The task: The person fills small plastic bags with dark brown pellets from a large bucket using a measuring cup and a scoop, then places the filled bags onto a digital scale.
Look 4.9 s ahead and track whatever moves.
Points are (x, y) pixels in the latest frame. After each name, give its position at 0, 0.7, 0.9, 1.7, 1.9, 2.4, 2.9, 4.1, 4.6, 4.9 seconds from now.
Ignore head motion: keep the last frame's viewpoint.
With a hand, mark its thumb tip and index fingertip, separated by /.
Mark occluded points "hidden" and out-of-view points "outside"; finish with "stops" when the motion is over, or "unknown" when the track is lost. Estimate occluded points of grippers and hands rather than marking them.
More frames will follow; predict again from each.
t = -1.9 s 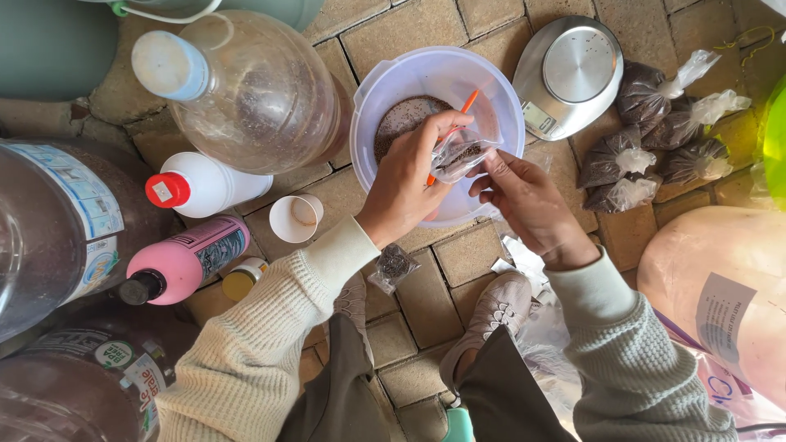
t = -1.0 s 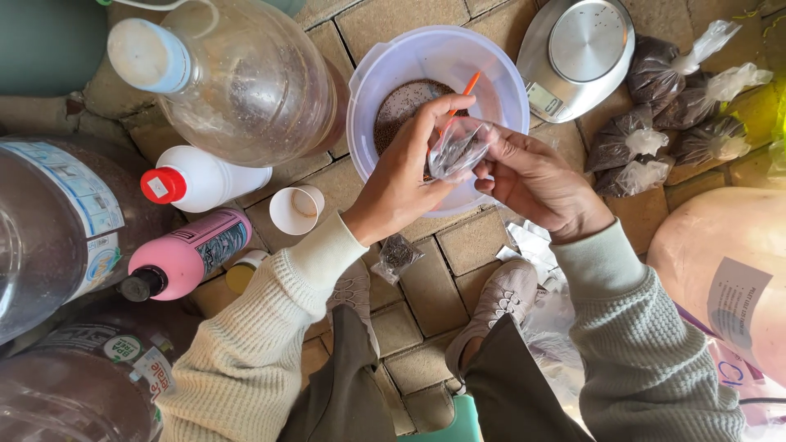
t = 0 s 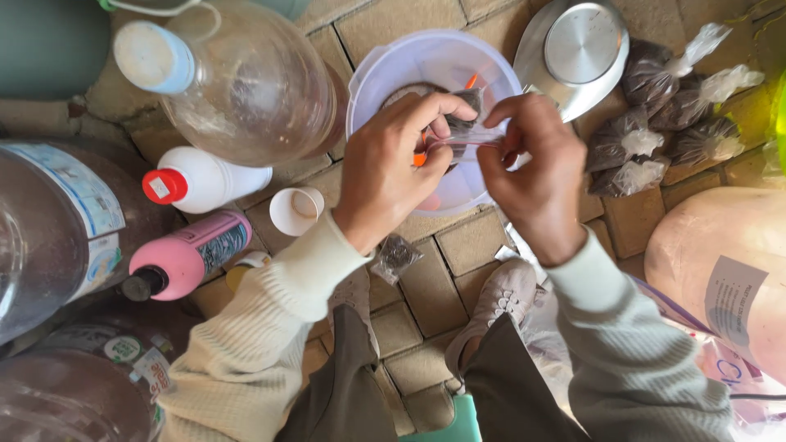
small clear zip bag of pellets: (464, 126) (368, 247) (356, 253) stops
small clear zip bag: hidden (518, 185) (518, 190) (449, 258) (426, 268) (413, 239) (418, 245) (434, 116) (395, 129) (414, 150)
left hand: (442, 147)/(465, 117) (350, 267)/(367, 264) (335, 271)/(350, 264) (459, 250)/(449, 210) (437, 246)/(433, 243) (413, 265)/(406, 242) (406, 275)/(410, 244) (418, 137)/(418, 121) (366, 118)/(381, 129) (379, 147)/(391, 178)
right hand: (488, 140)/(496, 124) (527, 192)/(539, 179) (505, 196)/(526, 171) (470, 251)/(466, 227) (453, 255)/(443, 250) (419, 257)/(412, 253) (417, 263)/(409, 259) (457, 95)/(472, 99) (430, 121)/(419, 124) (446, 137)/(430, 136)

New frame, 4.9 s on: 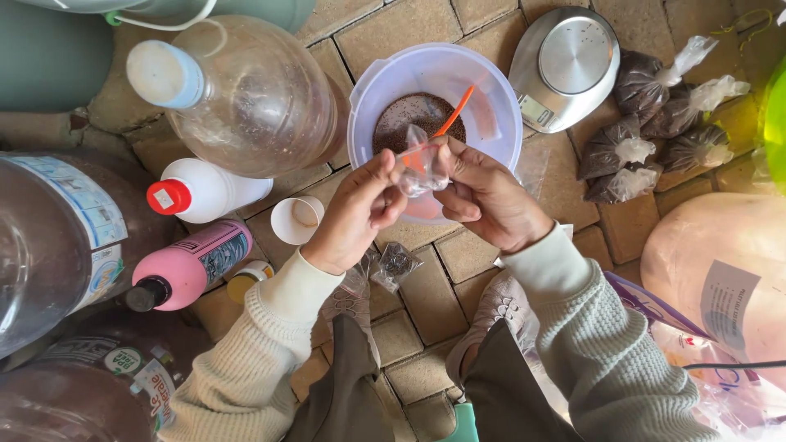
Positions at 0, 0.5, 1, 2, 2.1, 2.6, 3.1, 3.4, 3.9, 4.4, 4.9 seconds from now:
small clear zip bag: (420, 165) (446, 177) (464, 142) (455, 139) (453, 132) (465, 125) (453, 115) (446, 128) (438, 151) (412, 113) (445, 118)
orange plastic scoop: (435, 138) (435, 138) (435, 138) (435, 138) (435, 138) (435, 138) (435, 138) (435, 138) (435, 138) (426, 163) (487, 136)
translucent lavender bucket of pellets: (436, 130) (436, 130) (436, 130) (436, 130) (436, 130) (436, 130) (436, 130) (436, 130) (436, 130) (436, 130) (473, 163)
left hand: (387, 161)/(397, 191) (439, 190)/(414, 171) (452, 189)/(463, 178) (439, 155)/(451, 129) (441, 159)/(455, 139) (435, 156)/(451, 126) (456, 148)/(467, 136) (428, 131)/(435, 103) (450, 180)/(441, 105) (424, 123)/(406, 87) (462, 118)/(446, 74)
right hand: (450, 152)/(434, 151) (448, 213)/(458, 167) (485, 166)/(511, 160) (464, 157)/(481, 121) (458, 157)/(476, 127) (471, 147)/(490, 150) (471, 139)/(498, 129) (467, 136)/(493, 92) (440, 151)/(450, 123) (434, 147)/(432, 127) (454, 164)/(459, 154)

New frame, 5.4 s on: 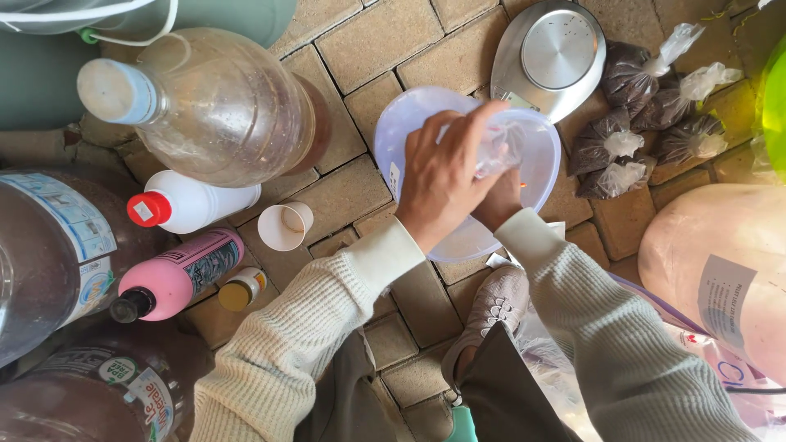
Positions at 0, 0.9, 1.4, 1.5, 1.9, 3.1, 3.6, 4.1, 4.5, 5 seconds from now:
small clear zip bag: (497, 145) (402, 125) (426, 148) (429, 145) (421, 140) (415, 131) (413, 126) (381, 122) (393, 124) (399, 124)
orange plastic scoop: (462, 130) (463, 127) (464, 148) (464, 144) (459, 129) (452, 128) (449, 124) (479, 121) (414, 165) (404, 158)
translucent lavender bucket of pellets: (467, 172) (404, 132) stops
left hand: (497, 161)/(497, 102) (410, 137)/(399, 81) (424, 165)/(441, 107) (422, 168)/(442, 105) (419, 161)/(428, 91) (422, 158)/(429, 94) (426, 152)/(420, 87) (408, 145)/(382, 80) (415, 144)/(399, 94) (420, 147)/(407, 98)
right hand: (460, 173)/(467, 145) (512, 134)/(523, 124) (509, 135)/(512, 131) (516, 131)/(513, 129) (511, 107)/(516, 105) (507, 108)/(527, 107) (515, 108)/(539, 104) (533, 109)/(546, 114) (431, 142)/(441, 136) (423, 114)/(435, 116)

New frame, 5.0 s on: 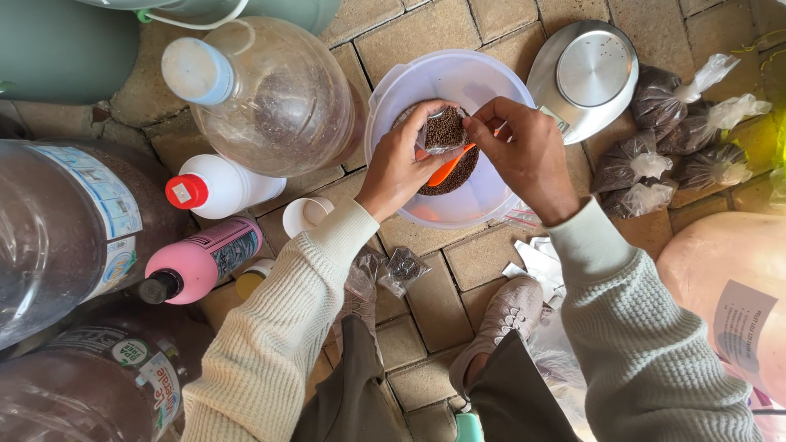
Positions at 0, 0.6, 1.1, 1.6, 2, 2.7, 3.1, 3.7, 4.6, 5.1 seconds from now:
small clear zip bag: (443, 129) (455, 123) (452, 128) (455, 131) (453, 117) (449, 112) (445, 121) (442, 144) (413, 111) (412, 115)
orange plastic scoop: (447, 166) (447, 166) (447, 166) (447, 166) (447, 166) (447, 166) (447, 166) (447, 166) (431, 168) (491, 137)
left hand: (463, 153)/(454, 104) (445, 127)/(434, 79) (436, 122)/(438, 82) (453, 141)/(456, 105) (463, 126)/(459, 91) (440, 136)/(439, 100) (439, 132)/(443, 109) (452, 190)/(443, 97) (445, 132)/(422, 82) (445, 149)/(425, 88)
right hand: (469, 122)/(477, 124) (482, 110)/(480, 117) (478, 109)/(498, 106) (470, 126)/(477, 108) (476, 113)/(495, 88) (468, 130)/(477, 98) (465, 141)/(464, 111) (463, 140)/(465, 108) (457, 154)/(460, 154) (537, 144)/(541, 141)

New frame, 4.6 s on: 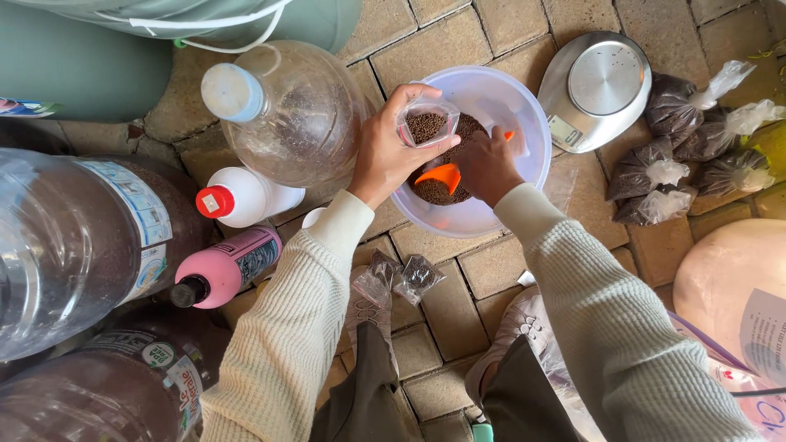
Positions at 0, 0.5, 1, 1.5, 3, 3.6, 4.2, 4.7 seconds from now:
small clear zip bag: (426, 123) (426, 126) (462, 135) (467, 138) (612, 67) (591, 74) stops
orange plastic scoop: (443, 177) (502, 147) (526, 110) (526, 117) (445, 153) stops
left hand: (457, 142)/(434, 95) (457, 158)/(437, 101) (479, 170)/(462, 117) (483, 174)/(472, 118) (445, 159)/(436, 115) (420, 175)/(419, 150) (419, 175)/(419, 152) (415, 176)/(412, 157)
right hand: (469, 164)/(471, 163) (547, 153)/(551, 150) (586, 124)/(587, 120) (591, 128)/(592, 114) (634, 68)/(646, 55) (595, 94)/(598, 96) (603, 126)/(639, 89) (585, 104)/(607, 90)

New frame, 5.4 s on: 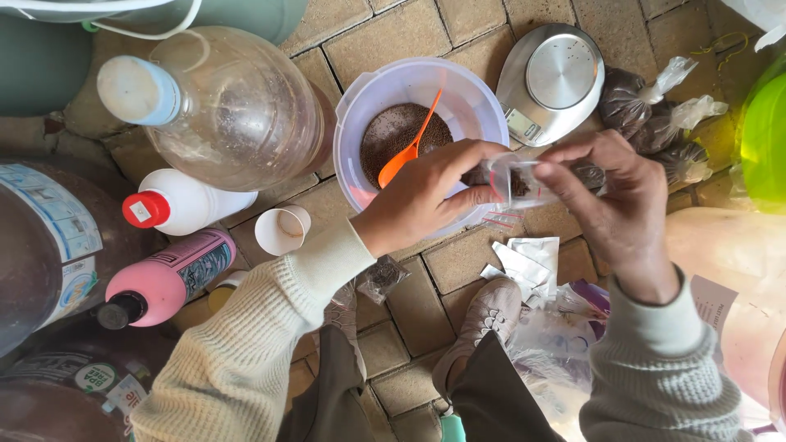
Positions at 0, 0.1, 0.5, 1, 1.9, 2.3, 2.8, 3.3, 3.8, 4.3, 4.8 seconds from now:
small clear zip bag: (516, 180) (506, 169) (494, 168) (455, 179) (471, 170) (462, 208) (496, 157) (566, 72) (549, 76) stops
left hand: (498, 201)/(505, 147) (497, 192)/(498, 154) (440, 186)/(431, 135) (366, 183)/(355, 137) (385, 188)/(380, 146) (447, 193)/(444, 181) (436, 142)/(435, 113) (373, 175)/(374, 153) (370, 178)/(371, 157) stops
right hand: (537, 172)/(542, 161) (534, 185)/(534, 146) (472, 190)/(477, 155) (468, 192)/(465, 165) (469, 188)/(470, 160) (443, 228)/(442, 188) (501, 166)/(509, 153) (575, 72)/(579, 66) (545, 112)/(564, 79) (559, 126)/(601, 80) (551, 125)/(592, 78)

